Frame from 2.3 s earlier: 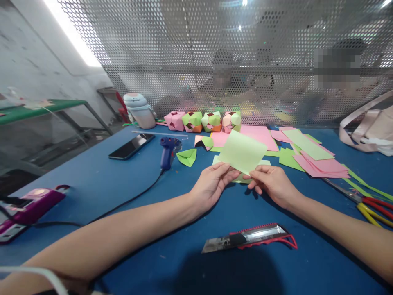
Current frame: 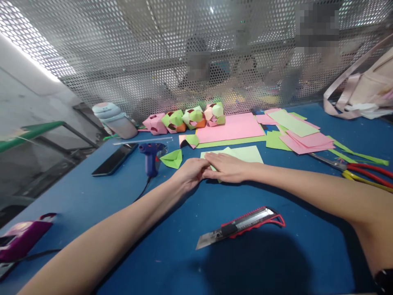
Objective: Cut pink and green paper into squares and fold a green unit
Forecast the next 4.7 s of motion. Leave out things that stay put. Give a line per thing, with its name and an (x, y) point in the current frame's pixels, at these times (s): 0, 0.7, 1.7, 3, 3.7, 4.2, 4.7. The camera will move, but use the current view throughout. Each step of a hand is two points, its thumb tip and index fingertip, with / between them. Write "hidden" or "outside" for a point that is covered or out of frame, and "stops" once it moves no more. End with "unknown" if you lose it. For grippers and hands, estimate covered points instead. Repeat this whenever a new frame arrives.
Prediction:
light green paper sheet: (226, 152) (222, 159) (229, 197) (228, 198) (229, 198) (226, 197) (224, 196)
red utility knife: (242, 226) (242, 226) (260, 155) stops
left hand: (213, 165)/(208, 164) (207, 157)/(204, 158) (226, 174)/(227, 180) (234, 253)/(245, 235) (234, 253)/(236, 236) (239, 251)/(237, 236) (241, 243)/(232, 233)
right hand: (201, 176)/(202, 162) (242, 151)/(238, 150) (265, 160)/(261, 154) (248, 224)/(252, 230) (257, 227)/(256, 228) (264, 215)/(259, 217) (262, 221)/(255, 224)

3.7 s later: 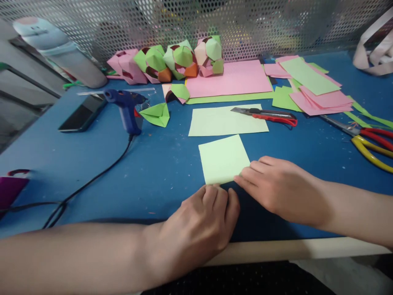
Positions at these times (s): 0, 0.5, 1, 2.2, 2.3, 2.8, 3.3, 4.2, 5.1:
light green paper sheet: (224, 160) (221, 158) (218, 157) (227, 156) (228, 155) (233, 155) (231, 155) (230, 157) (227, 159)
red utility knife: (266, 116) (266, 116) (266, 116) (269, 151) (273, 158) (280, 171) (281, 174) (278, 182) (270, 188)
left hand: (228, 208)/(230, 194) (232, 207)/(231, 194) (236, 201)/(226, 192) (226, 172)/(225, 128) (226, 173)/(225, 127) (226, 169)/(241, 159) stops
right hand: (252, 187)/(250, 188) (262, 177)/(255, 178) (259, 182)/(250, 184) (284, 155)/(268, 145) (288, 163)/(271, 153) (297, 179)/(281, 165) (297, 183)/(280, 170) (296, 193)/(279, 177) (292, 204)/(276, 186)

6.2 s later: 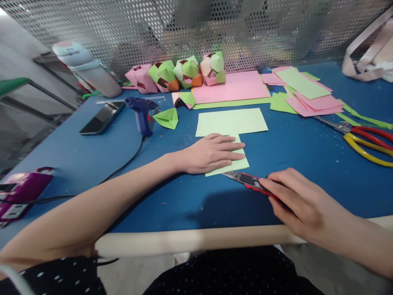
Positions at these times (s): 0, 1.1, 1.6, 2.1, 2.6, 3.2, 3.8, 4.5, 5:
light green paper sheet: (230, 156) (230, 155) (232, 154) (234, 155) (239, 149) (311, 98) (293, 102) (298, 101) (298, 101)
light green paper sheet: (231, 122) (231, 122) (231, 122) (231, 122) (231, 122) (231, 122) (227, 121) (223, 120) (230, 122)
red utility knife: (254, 183) (244, 185) (254, 186) stops
left hand: (230, 165)/(244, 158) (231, 166)/(244, 159) (231, 171)/(229, 159) (230, 178)/(229, 159) (227, 170)/(231, 151) (223, 149)/(228, 140) (216, 130)/(214, 121) (228, 144)/(229, 132) (217, 130)/(224, 131)
right hand: (274, 197)/(260, 185) (268, 189)/(251, 184) (247, 134)/(239, 133) (242, 138)/(232, 135) (243, 132)/(235, 113) (334, 87)/(339, 76) (301, 94)/(295, 81) (252, 133)/(247, 133) (255, 133)/(249, 117)

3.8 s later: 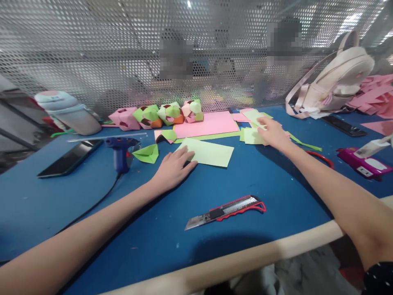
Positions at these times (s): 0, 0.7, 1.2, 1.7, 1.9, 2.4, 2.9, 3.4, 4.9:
light green paper sheet: (205, 152) (200, 152) (204, 155) (217, 174) (219, 168) (207, 157) (205, 158) (204, 165) (205, 167)
left hand: (195, 161)/(194, 153) (205, 173)/(207, 162) (194, 163)/(200, 163) (205, 188)/(211, 182) (206, 188)/(213, 185) (198, 160)/(200, 159) (199, 162)/(199, 164) (195, 157)/(194, 152) (195, 158)/(190, 167)
right hand: (260, 129)/(254, 120) (226, 161)/(222, 162) (227, 162)/(222, 150) (221, 149)/(222, 148) (222, 147)/(223, 144) (217, 156)/(212, 150) (218, 153)/(220, 157) (217, 157)/(222, 164) (220, 153)/(225, 162)

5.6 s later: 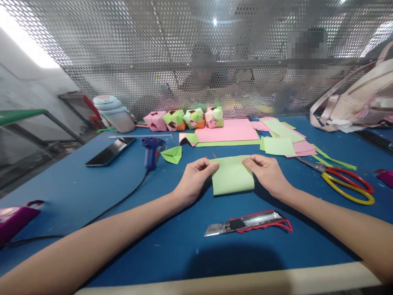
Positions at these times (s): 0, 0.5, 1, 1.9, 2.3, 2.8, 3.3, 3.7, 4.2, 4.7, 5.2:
light green paper sheet: (233, 175) (235, 182) (235, 184) (236, 185) (237, 186) (236, 185) (234, 186) (235, 185) stops
left hand: (219, 164)/(212, 173) (220, 173)/(212, 178) (226, 177)/(231, 180) (233, 201)/(233, 179) (234, 205)/(234, 179) (235, 200)/(234, 182) (232, 207)/(235, 180) (227, 209)/(235, 179) (233, 189)/(236, 174) (232, 201)/(237, 178) (236, 203)/(238, 180)
right hand: (244, 159)/(245, 170) (240, 166)/(243, 173) (239, 167)/(237, 159) (239, 191)/(234, 171) (241, 199)/(233, 172) (235, 195)/(235, 175) (235, 196)/(234, 176) (253, 194)/(237, 173) (243, 190)/(238, 176) (252, 196)/(238, 175) (243, 195)/(237, 174)

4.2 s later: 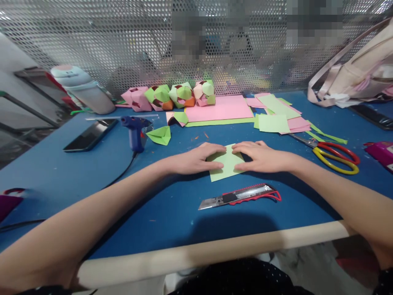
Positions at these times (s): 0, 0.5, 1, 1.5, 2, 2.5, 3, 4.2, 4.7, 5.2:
light green paper sheet: (227, 163) (229, 164) (229, 162) (231, 161) (222, 147) (222, 146) (223, 149) (225, 155) (226, 158) (229, 158)
red utility knife: (241, 196) (241, 196) (241, 196) (241, 196) (241, 196) (236, 198) (246, 145) (254, 129) (259, 144) (266, 157)
left hand: (225, 167)/(229, 152) (225, 178)/(230, 156) (229, 180)/(231, 159) (226, 178)/(229, 168) (218, 160)/(225, 155) (220, 160)/(224, 156) (222, 159)/(216, 142) (214, 153)/(220, 149) (211, 154)/(223, 144) (221, 159)/(231, 145)
right hand: (236, 167)/(231, 154) (245, 173)/(231, 153) (236, 172)/(230, 153) (238, 177)/(230, 156) (236, 162)/(231, 150) (251, 196)/(245, 197) (257, 150)/(252, 145) (254, 139)/(255, 133) (265, 148)/(260, 140) (274, 160)/(264, 152)

